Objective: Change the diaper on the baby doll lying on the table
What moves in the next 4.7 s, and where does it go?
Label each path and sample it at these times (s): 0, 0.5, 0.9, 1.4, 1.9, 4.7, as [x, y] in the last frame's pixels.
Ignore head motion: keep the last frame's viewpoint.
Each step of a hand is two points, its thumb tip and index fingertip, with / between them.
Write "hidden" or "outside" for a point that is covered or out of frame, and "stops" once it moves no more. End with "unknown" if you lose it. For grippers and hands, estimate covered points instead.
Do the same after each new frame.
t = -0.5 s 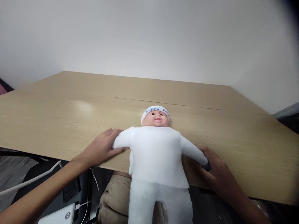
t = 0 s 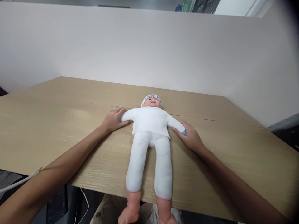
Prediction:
baby doll in white outfit: [151, 129] [151, 110] [152, 109] [152, 108] stops
white diaper with orange print: [164, 216] hidden hidden hidden hidden [146, 185]
left hand: [132, 121]/[128, 113] [135, 105]/[131, 98] [129, 106]/[127, 100] [126, 103]/[125, 101] [121, 101]/[119, 101] outside/[128, 212]
right hand: [172, 128]/[176, 126] [170, 111]/[172, 108] [177, 114]/[177, 111] [180, 112]/[180, 109] [181, 112]/[181, 111] [141, 182]/[142, 157]

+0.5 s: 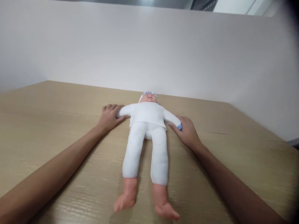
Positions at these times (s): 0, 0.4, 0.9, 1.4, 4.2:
left hand: [128, 116]/[124, 107] [120, 117]/[119, 109] [117, 114]/[116, 110] [111, 110]/[109, 110] outside
right hand: [171, 123]/[173, 118] [179, 126]/[179, 122] [183, 124]/[183, 120] [186, 125]/[184, 122] outside/[134, 206]

